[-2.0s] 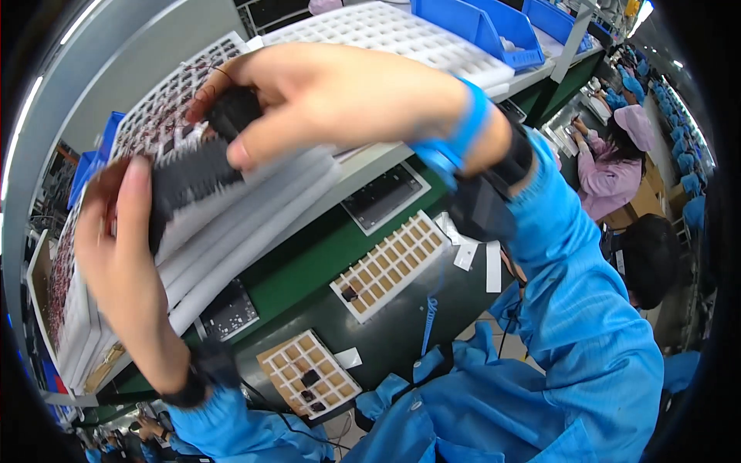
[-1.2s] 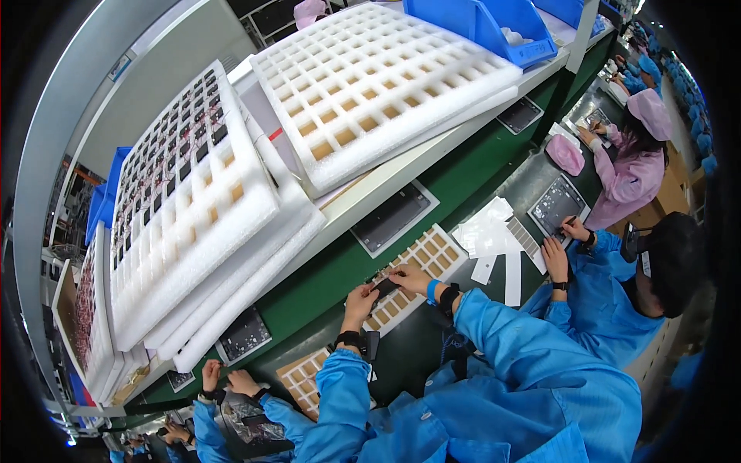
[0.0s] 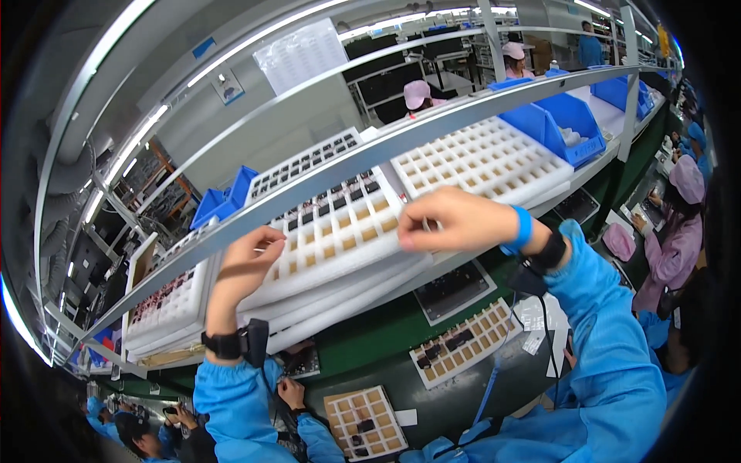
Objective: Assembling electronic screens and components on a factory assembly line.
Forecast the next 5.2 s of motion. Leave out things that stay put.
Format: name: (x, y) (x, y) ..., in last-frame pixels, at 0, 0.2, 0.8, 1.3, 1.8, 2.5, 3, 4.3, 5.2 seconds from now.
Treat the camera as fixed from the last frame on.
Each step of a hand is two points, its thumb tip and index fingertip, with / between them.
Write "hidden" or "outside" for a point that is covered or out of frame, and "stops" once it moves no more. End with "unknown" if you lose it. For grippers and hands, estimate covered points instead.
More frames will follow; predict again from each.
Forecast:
stack of black wired speaker modules: hidden hidden hidden hidden (303, 214) (322, 212) (317, 209) (321, 208) (332, 213)
left hand: (280, 244)/(282, 239) (301, 218)/(295, 214) (300, 212)/(299, 210) (289, 197)/(290, 196) (295, 217)/(297, 205) (311, 224)/(311, 206) (320, 215)/(313, 212) (325, 215)/(321, 204) (332, 208)/(326, 203)
right hand: (407, 245)/(409, 240) (374, 188)/(377, 186) (330, 213)/(320, 204) (316, 214)/(312, 205) (300, 196)/(298, 193) (329, 171)/(329, 173) (352, 187)/(351, 183) (337, 209)/(338, 198) (345, 216)/(337, 204)

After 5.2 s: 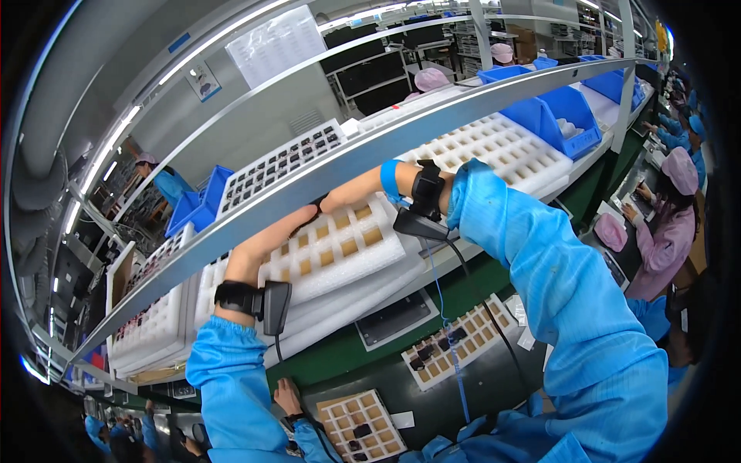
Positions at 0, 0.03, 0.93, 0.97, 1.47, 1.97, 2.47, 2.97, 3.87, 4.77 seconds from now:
stack of black wired speaker modules: (310, 213) (311, 211) (452, 367) (452, 371) (466, 337) (466, 326) (468, 317) (479, 315) stops
dark tablet housing on white sheet: (396, 319) (396, 319) (396, 319) (396, 319) (396, 319) (396, 319) (396, 319) (377, 339) (371, 416) (452, 427)
left hand: (310, 208)/(304, 203) (308, 209)/(302, 203) (453, 384)/(445, 362) (459, 385)/(451, 367) (468, 344)/(465, 330) (460, 333)/(455, 319) (349, 424)/(356, 417) (346, 348)/(332, 352) (370, 461)/(362, 462) (452, 453)/(453, 445)
right hand: (325, 217)/(316, 202) (324, 216)/(316, 200) (458, 366)/(458, 357) (462, 369)/(463, 363) (474, 323)/(476, 324) (476, 316)/(476, 308) (478, 302)/(477, 303) (482, 393)/(482, 393) (409, 363)/(405, 359) (442, 413)/(441, 410)

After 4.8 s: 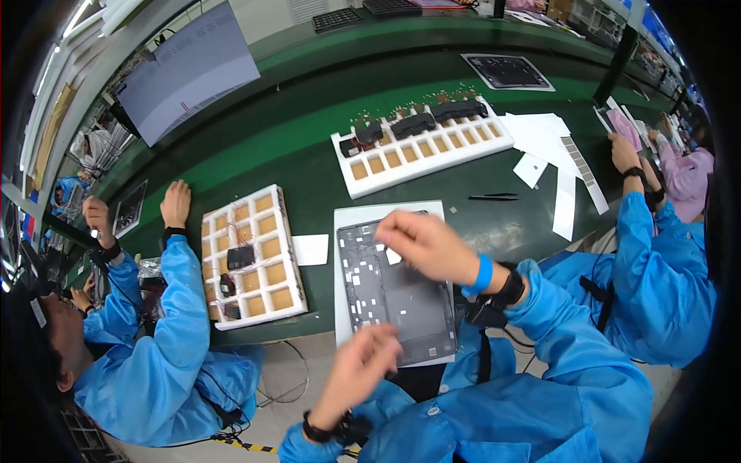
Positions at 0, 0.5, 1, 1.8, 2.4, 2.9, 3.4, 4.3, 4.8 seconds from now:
small black speaker module: (381, 247) (383, 270) (364, 231) hidden hidden hidden hidden hidden hidden
small black speaker module: hidden hidden hidden hidden hidden hidden (219, 254) (388, 270) (403, 221)
left hand: (391, 344)/(394, 330) (377, 277)/(381, 281) (368, 273)/(356, 247) (355, 284)/(350, 258) (224, 259)/(222, 258) (225, 263)/(223, 259) (214, 255)/(215, 251) (373, 271)/(375, 265) (387, 262)/(385, 232)
right hand: (382, 237)/(381, 238) (405, 264)/(396, 247) (379, 232)/(380, 228) (379, 264)/(372, 228) (381, 266)/(379, 235) (382, 265)/(379, 235) (385, 258)/(380, 233) (414, 273)/(405, 263) (423, 228)/(419, 224)

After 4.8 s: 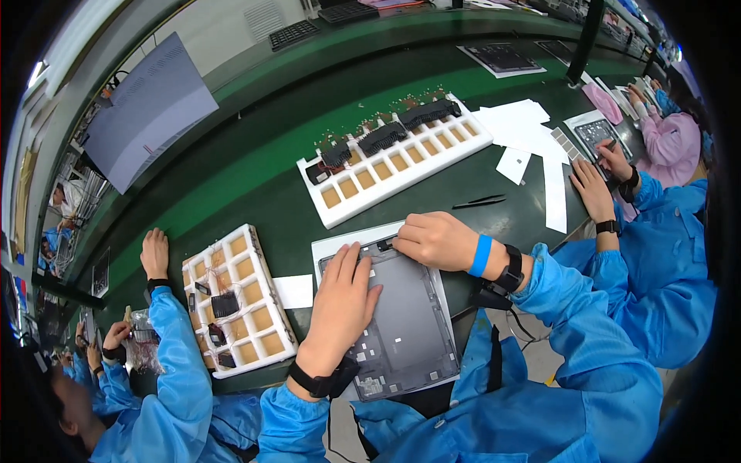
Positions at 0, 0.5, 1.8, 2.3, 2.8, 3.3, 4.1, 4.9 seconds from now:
dark tablet housing on white sheet: (391, 315) (391, 315) (388, 319) (365, 301) (247, 163) (241, 166) (220, 147) (220, 147)
left hand: (376, 289)/(368, 258) (376, 296)/(375, 267) (374, 393)/(367, 377) (268, 275)/(267, 258) (193, 191)/(194, 188) (216, 190)/(216, 187) (224, 128)/(219, 111) unknown
right hand: (408, 248)/(404, 244) (404, 270)/(399, 246) (446, 340)/(437, 337) (465, 292)/(442, 297) (466, 277)/(469, 285) (450, 304)/(461, 309) (452, 292)/(465, 299) (436, 243)/(446, 237)

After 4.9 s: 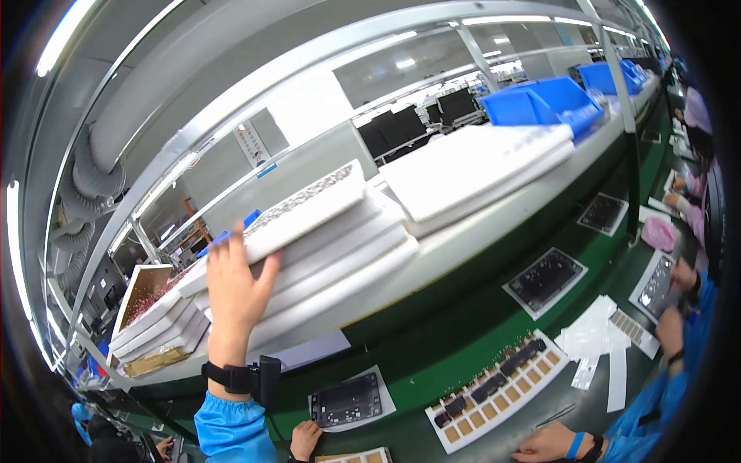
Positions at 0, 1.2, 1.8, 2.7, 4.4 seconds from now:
stack of black wired speaker modules: hidden hidden hidden (233, 279) (206, 285)
large white foam tray of speaker modules: (284, 220) (274, 234) stops
left hand: (271, 261)/(242, 233) (234, 284)/(239, 285) (216, 284)/(223, 267) (227, 282)/(235, 267) (210, 298)/(218, 283)
right hand: (520, 449)/(528, 442) (249, 243)/(267, 239) (238, 276)/(244, 274) (219, 250)/(222, 250) (235, 272)/(237, 267)

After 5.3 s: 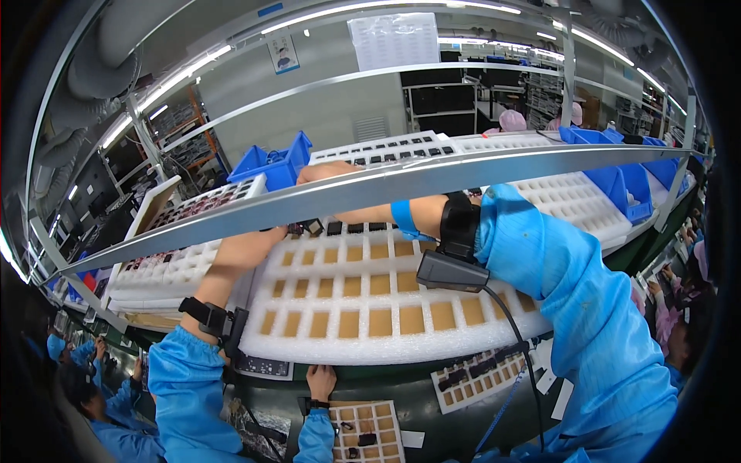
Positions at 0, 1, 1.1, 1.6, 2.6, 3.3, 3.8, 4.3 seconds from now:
stack of black wired speaker modules: (278, 229) (292, 234) (285, 238) (266, 248) (302, 253) (305, 248) (330, 310) (484, 399)
left hand: (283, 226)/(280, 213) (300, 239)/(299, 218) (290, 236)/(287, 222) (269, 241)/(271, 231) (293, 253)/(294, 240) (300, 244)/(301, 235) (250, 295)/(260, 267) (462, 403)/(461, 396)
right hand: (308, 197)/(304, 188) (322, 230)/(320, 216) (325, 219)/(323, 209) (335, 202)/(337, 197) (337, 201)/(330, 194) (331, 255)/(326, 228) (394, 301)/(360, 280) (505, 397)/(499, 385)

